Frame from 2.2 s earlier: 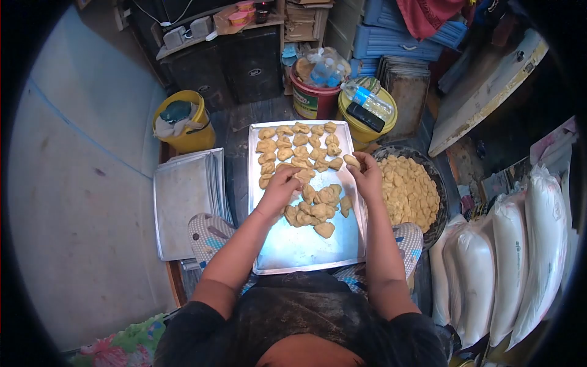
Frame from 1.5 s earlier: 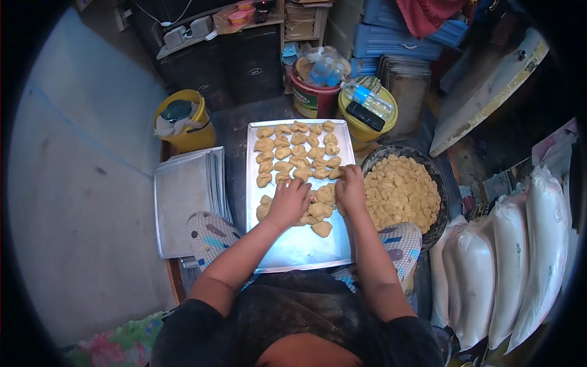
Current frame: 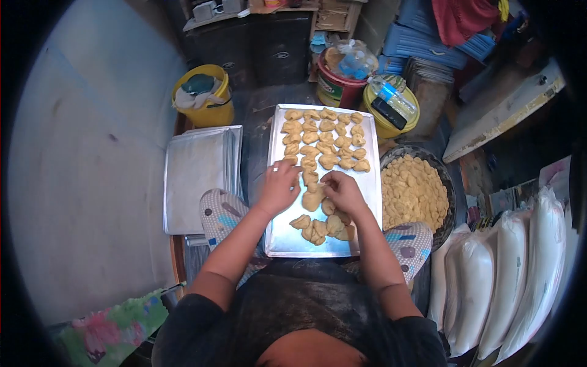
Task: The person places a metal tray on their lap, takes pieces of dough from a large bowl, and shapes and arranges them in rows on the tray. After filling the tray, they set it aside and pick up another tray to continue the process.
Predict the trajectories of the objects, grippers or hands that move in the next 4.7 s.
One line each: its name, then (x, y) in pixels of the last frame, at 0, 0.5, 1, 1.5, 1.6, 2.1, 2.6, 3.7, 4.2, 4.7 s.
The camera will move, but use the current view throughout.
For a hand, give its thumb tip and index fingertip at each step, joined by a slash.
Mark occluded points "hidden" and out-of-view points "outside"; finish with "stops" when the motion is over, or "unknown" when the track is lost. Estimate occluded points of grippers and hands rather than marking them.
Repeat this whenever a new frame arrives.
dough piece: hidden hidden hidden (324, 194) (341, 183) (346, 178) (361, 179) stops
dough piece: hidden hidden hidden hidden hidden hidden hidden hidden (348, 207) (356, 193)
left hand: (297, 180)/(301, 167) (315, 191)/(316, 178) (308, 199)/(308, 189) (317, 195)/(320, 188) (318, 194)/(320, 188) (324, 187)/(322, 169) (332, 182)/(333, 176) (296, 198)/(299, 187) (318, 206)/(322, 187) (328, 214)/(334, 204)
right hand: (325, 188)/(324, 180) (321, 192)/(327, 189) (347, 167)/(349, 159) (324, 198)/(322, 184) (344, 180)/(343, 173) (339, 193)/(339, 177) (361, 183)/(364, 175) (317, 223)/(315, 215) (345, 209)/(347, 200) (357, 187)/(361, 180)

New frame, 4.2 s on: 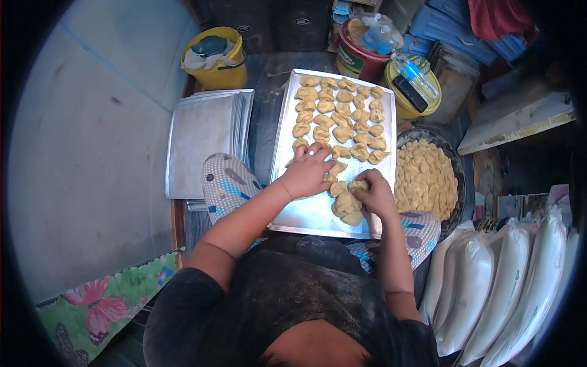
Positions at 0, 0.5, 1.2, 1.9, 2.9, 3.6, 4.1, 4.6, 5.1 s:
dough piece: (359, 185) (368, 172) (375, 173) stops
dough piece: hidden hidden hidden hidden (355, 219) (355, 219) (348, 210) (307, 204) (319, 203)
left hand: (328, 181)/(334, 161) (338, 191)/(345, 181) (349, 189)/(350, 180) (291, 182)/(290, 176) (333, 198)/(339, 188) (351, 189)/(351, 185) (318, 219)/(324, 209) (295, 206)/(297, 195) (319, 216)/(321, 200)
right hand: (356, 188)/(359, 178) (371, 165)/(377, 159) (375, 188)/(381, 175) (333, 186)/(338, 176) (357, 192)/(357, 184) (374, 197)/(381, 181) (348, 216)/(353, 203) (328, 205)/(331, 191) (386, 192)/(392, 180)

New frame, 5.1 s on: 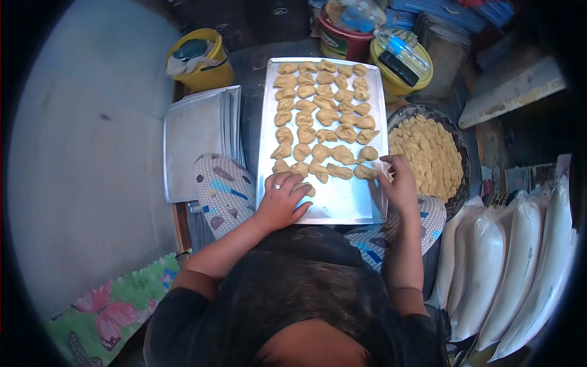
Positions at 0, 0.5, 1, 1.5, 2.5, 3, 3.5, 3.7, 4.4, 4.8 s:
dough piece: hidden hidden hidden hidden hidden (307, 216) (367, 197) (341, 218) (361, 190) (363, 189)
clump of dough: hidden hidden hidden (440, 160) (293, 223) (300, 233) (302, 239) (316, 239) (304, 224) (304, 225)
left hand: (308, 204)/(309, 187) (360, 206)/(367, 183) (347, 203)/(352, 181) (332, 211)/(339, 195) (301, 212)/(307, 196) (310, 212)/(324, 208) (315, 221)/(327, 213) (332, 217)/(343, 209) (308, 207)/(319, 203) (310, 210)/(316, 203)
right hand: (377, 172)/(383, 159) (403, 163)/(417, 158) (397, 184)/(408, 181) (432, 162)/(437, 149) (308, 226)/(302, 209) (334, 213)/(335, 193) (376, 196)/(379, 188) (354, 214)/(353, 202) (365, 192)/(370, 184) (366, 183)/(370, 164)

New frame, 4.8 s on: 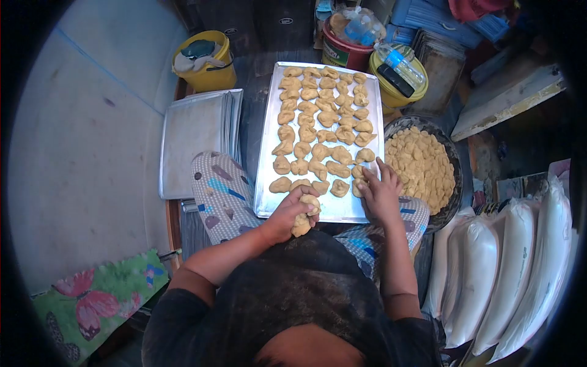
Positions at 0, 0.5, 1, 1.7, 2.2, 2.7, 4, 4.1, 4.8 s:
clump of dough: (304, 218) (295, 221) (293, 226) (260, 219) (321, 205) (319, 201) hidden hidden hidden
left hand: (310, 203)/(316, 197) (295, 194)/(311, 200) (302, 206)/(310, 203) (251, 216)/(258, 198) (305, 210)/(308, 194) (293, 209)/(298, 196) (313, 215)/(324, 201) (312, 216)/(321, 203) (327, 216)/(335, 204)
right hand: (363, 183)/(368, 164) (362, 128)/(365, 118) (362, 101)/(366, 90) (283, 208)/(284, 200) (327, 207)/(329, 200) (321, 210)/(320, 197) (380, 195)/(384, 196) (385, 188)/(389, 188) (357, 208)/(358, 198)

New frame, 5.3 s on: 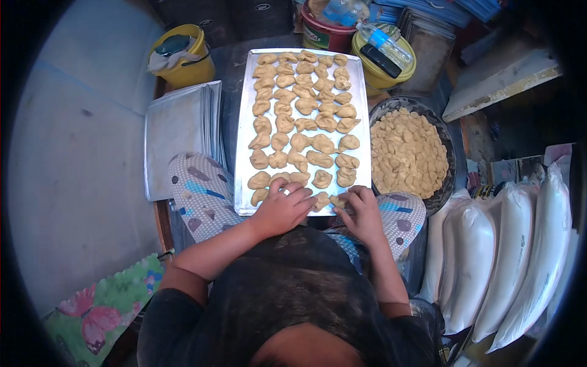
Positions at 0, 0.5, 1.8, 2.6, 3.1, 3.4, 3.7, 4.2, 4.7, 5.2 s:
empty metal baking tray: (175, 139) (175, 139) (173, 147) (157, 146) (123, 99) (312, 68) (436, 85) (472, 93) (491, 117) (470, 107)
worn white door: (500, 81) (500, 81) (500, 81) (500, 81) (500, 81) (500, 81) (500, 81) (511, 87) (527, 96) (518, 105)
left hand: (307, 208)/(314, 199) (280, 185)/(275, 155) (170, 181)/(169, 184) (142, 184)/(141, 182) (102, 185)/(98, 172) (266, 121)/(263, 90) (418, 103)/(416, 104) (474, 100)/(469, 98) (483, 120)/(477, 95) (343, 45)/(342, 51)
right hand: (343, 205)/(344, 195) (317, 184)/(319, 170) (234, 176)/(231, 148) (240, 184)/(235, 170) (228, 198)/(226, 155) (375, 137)/(369, 108) (461, 137)/(455, 123) (487, 121)/(485, 115) (499, 149)/(497, 145) (489, 165)/(484, 153)

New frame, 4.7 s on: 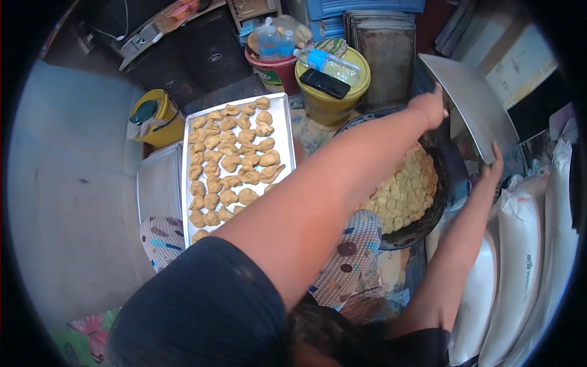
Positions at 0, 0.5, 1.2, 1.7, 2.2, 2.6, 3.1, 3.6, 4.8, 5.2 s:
empty metal baking tray: (472, 103) (435, 100) (244, 172) (235, 178) (230, 175) stops
worn white door: (509, 60) (503, 77) stops
left hand: (446, 113)/(433, 83) (195, 114)/(216, 110) (191, 234)/(187, 223) (189, 241)/(184, 226) (184, 235)/(180, 219) (196, 182)/(199, 177) (198, 183)/(200, 178) (203, 183)/(204, 178) (198, 178)/(201, 180) (193, 178)/(194, 174)
right hand: (490, 141)/(488, 136) (460, 172)/(456, 157) (288, 212)/(301, 192) (269, 197)/(283, 161) unknown

